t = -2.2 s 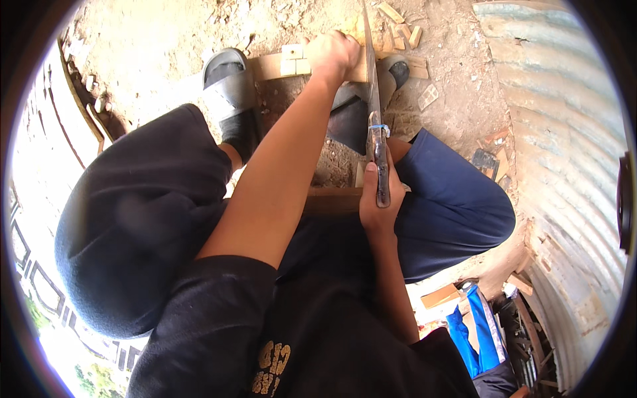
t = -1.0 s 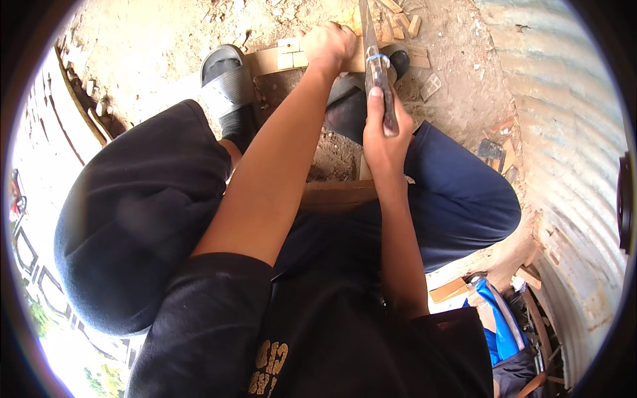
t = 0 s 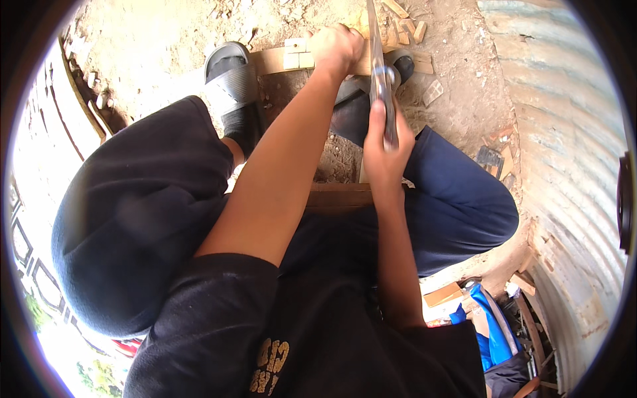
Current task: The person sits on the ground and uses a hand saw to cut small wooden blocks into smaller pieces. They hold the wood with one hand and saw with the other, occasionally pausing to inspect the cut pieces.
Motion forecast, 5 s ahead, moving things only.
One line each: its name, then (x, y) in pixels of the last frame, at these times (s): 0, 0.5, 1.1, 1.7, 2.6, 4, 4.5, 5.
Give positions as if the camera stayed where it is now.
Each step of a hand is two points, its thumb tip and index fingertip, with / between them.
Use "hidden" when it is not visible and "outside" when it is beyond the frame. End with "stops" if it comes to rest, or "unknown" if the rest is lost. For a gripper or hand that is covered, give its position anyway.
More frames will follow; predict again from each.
hand saw: (378, 58) (379, 79) (378, 45) (379, 103) (383, 127) (383, 67) (383, 97) (383, 48)
flat wooden block with saw cuts: (360, 58) (359, 61) (360, 59) (359, 59) (345, 54) (355, 52) stops
left hand: (350, 32)/(341, 38) (349, 32)/(339, 38) (351, 33)/(340, 39) (349, 30)/(336, 38) (335, 34)/(321, 31) (344, 41)/(338, 32) stops
right hand: (377, 106)/(383, 88) (379, 133)/(385, 112) (375, 101)/(380, 83) (372, 163)/(384, 139) (368, 195)/(390, 167) (381, 122)/(387, 100) (382, 156)/(393, 130) (384, 101)/(383, 91)

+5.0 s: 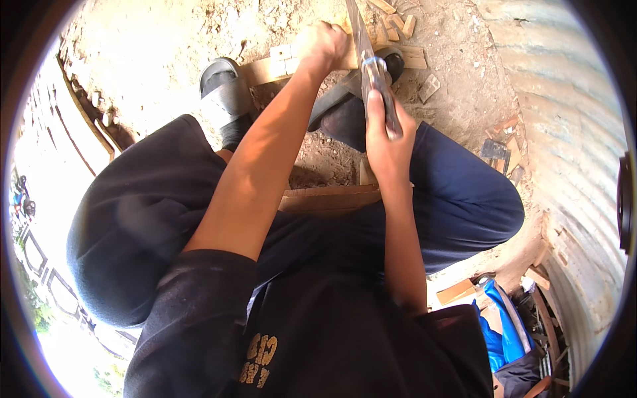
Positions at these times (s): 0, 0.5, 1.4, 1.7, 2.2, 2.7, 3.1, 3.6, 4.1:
hand saw: (365, 50) (370, 105) (382, 54) (416, 47) (419, 58) (393, 66) (380, 112) (384, 129) (383, 134)
flat wooden block with saw cuts: (345, 55) (349, 53) (347, 49) (343, 35) (332, 39) (344, 44) stops
left hand: (333, 44)/(324, 35) (333, 38)/(327, 35) (364, 55)/(348, 35) (336, 46)/(326, 29) (330, 52)/(325, 30) (348, 56)/(333, 36) (353, 55)/(334, 33) (355, 66)/(334, 40) (352, 65)/(334, 39)
right hand: (371, 104)/(370, 93) (369, 160)/(381, 133) (392, 112)/(390, 93) (416, 127)/(427, 99) (417, 132)/(425, 103) (404, 136)/(406, 112) (396, 187)/(397, 162) (396, 202)/(401, 176) (392, 210)/(399, 183)

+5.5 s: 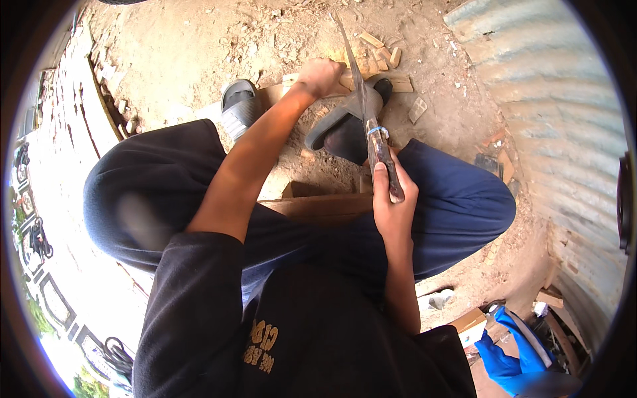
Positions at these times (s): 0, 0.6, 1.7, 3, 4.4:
hand saw: (367, 111) (364, 102) (449, 61) (430, 89) (433, 87)
flat wooden block with saw cuts: (342, 80) (342, 81) (341, 55) outside outside
left hand: (351, 93)/(335, 74) (352, 93)/(335, 75) (339, 64)/(332, 49) unknown
right hand: (378, 167)/(380, 148) (377, 155)/(379, 138) (468, 118)/(452, 114) (434, 118)/(430, 121) (433, 120)/(433, 118)

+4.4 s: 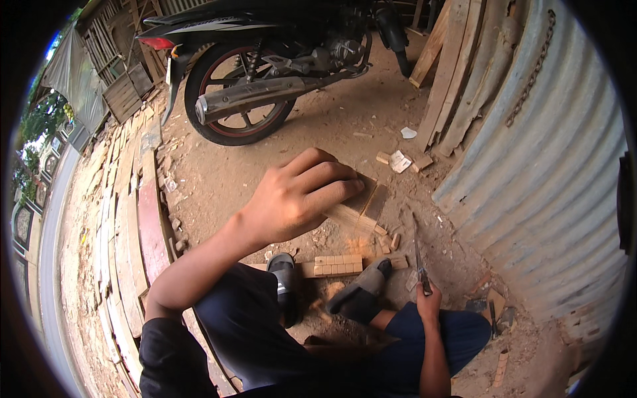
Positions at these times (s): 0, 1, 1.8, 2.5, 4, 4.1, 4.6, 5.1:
flat wooden block with saw cuts: (354, 202) (344, 187) (341, 204) (354, 208) (352, 197) (350, 195) (353, 188) (353, 184)
left hand: (322, 204)/(352, 185) (355, 210)/(346, 177) (354, 214)/(345, 194) (368, 199)/(357, 199) (348, 212)/(342, 170) (345, 200)/(346, 173) (333, 175)/(352, 187) (332, 169)/(351, 182)

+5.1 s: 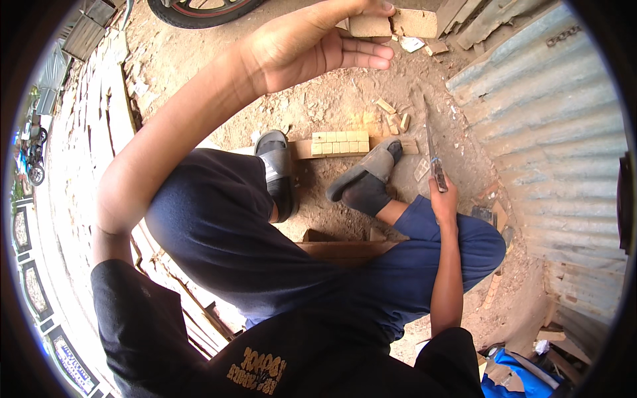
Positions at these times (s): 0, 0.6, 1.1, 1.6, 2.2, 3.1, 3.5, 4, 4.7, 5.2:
hand saw: (433, 153) (488, 86) (474, 84) (476, 81) (463, 83) (468, 93) (473, 99) (475, 104) (471, 109) (502, 106)
flat wooden block with saw cuts: (392, 24) (409, 14) (403, 23) (406, 25) (401, 34) (397, 42) (404, 71) (409, 72) (404, 60) (411, 48)
left hand: outside/(387, 22) outside/(414, 44) outside/(412, 53) outside/(417, 60) outside/(407, 33) (403, 4)/(408, 31) (422, 32)/(417, 99) (431, 34)/(419, 95) (422, 31)/(412, 70) (398, 1)/(427, 69)
right hand: (433, 178)/(434, 170) (492, 232)/(473, 192) (485, 234)/(466, 181) (483, 236)/(463, 185) (466, 225)/(464, 179) (477, 244)/(461, 219) (480, 240)/(462, 217) (500, 239)/(455, 260) (508, 226)/(472, 261) (519, 211)/(495, 212)

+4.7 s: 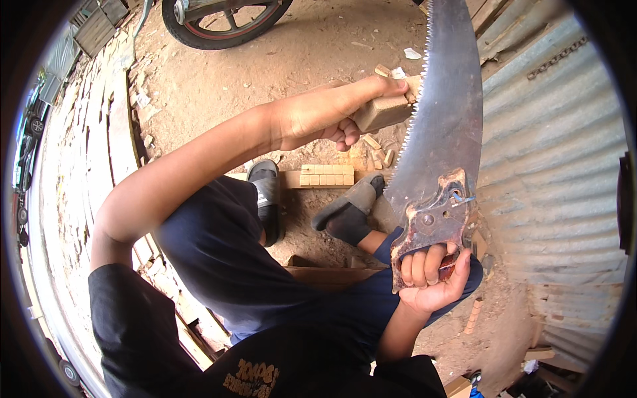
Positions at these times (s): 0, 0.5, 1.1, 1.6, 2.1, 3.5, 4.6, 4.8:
hand saw: (443, 147) (472, 143) (422, 165) (415, 172) (412, 180) (391, 181) (365, 217) (364, 214)
flat wooden block with saw cuts: (385, 107) (391, 98) (385, 92) (359, 111) (358, 142) (335, 174) (343, 175) (342, 174)
left hand: (401, 85)/(392, 115) (383, 59)/(404, 116) (383, 80)/(388, 106) (364, 99)/(358, 118) (352, 127)/(351, 141) (327, 187)/(333, 161) (346, 191)/(335, 170) (346, 189)/(335, 169)
right hand: (476, 248)/(443, 280) (486, 235)/(464, 237) (436, 206)/(424, 227) (429, 205)/(422, 222) (423, 208)/(415, 205) (402, 208)/(396, 206) (375, 270)/(380, 254) (372, 266)/(378, 250)

